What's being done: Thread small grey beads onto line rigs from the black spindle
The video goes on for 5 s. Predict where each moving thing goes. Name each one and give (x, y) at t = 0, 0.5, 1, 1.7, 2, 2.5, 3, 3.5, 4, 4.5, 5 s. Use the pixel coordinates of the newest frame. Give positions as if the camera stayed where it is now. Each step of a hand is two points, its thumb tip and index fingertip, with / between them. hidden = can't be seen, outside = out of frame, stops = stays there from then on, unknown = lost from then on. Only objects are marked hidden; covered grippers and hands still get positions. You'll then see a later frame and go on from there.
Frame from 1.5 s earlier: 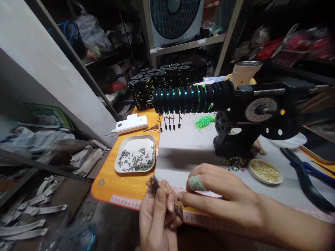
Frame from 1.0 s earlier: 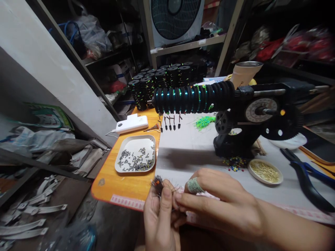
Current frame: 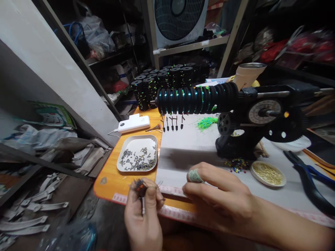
bundle of wire rigs with grey beads: (140, 188) (136, 177) (141, 167) (152, 165) (161, 172) (144, 182) (151, 183) (146, 186) (116, 157) (146, 150) (144, 150)
left hand: (152, 184)/(153, 193) (139, 179)/(135, 173) (146, 170)/(145, 173) (153, 168)/(154, 171) (168, 176)/(166, 173) (148, 186)/(152, 191) (155, 188)/(156, 189) (151, 189)/(152, 195) (121, 158)/(120, 161) (152, 151)/(149, 152) (151, 152)/(148, 155)
right hand: (195, 192)/(188, 197) (170, 181)/(169, 191) (169, 176)/(167, 181) (171, 169)/(168, 174) (171, 172)/(168, 177) (172, 178)/(166, 184) (168, 194)/(163, 189) (173, 194)/(169, 200) (178, 175)/(175, 182) (176, 173)/(174, 179) (178, 165)/(176, 173)

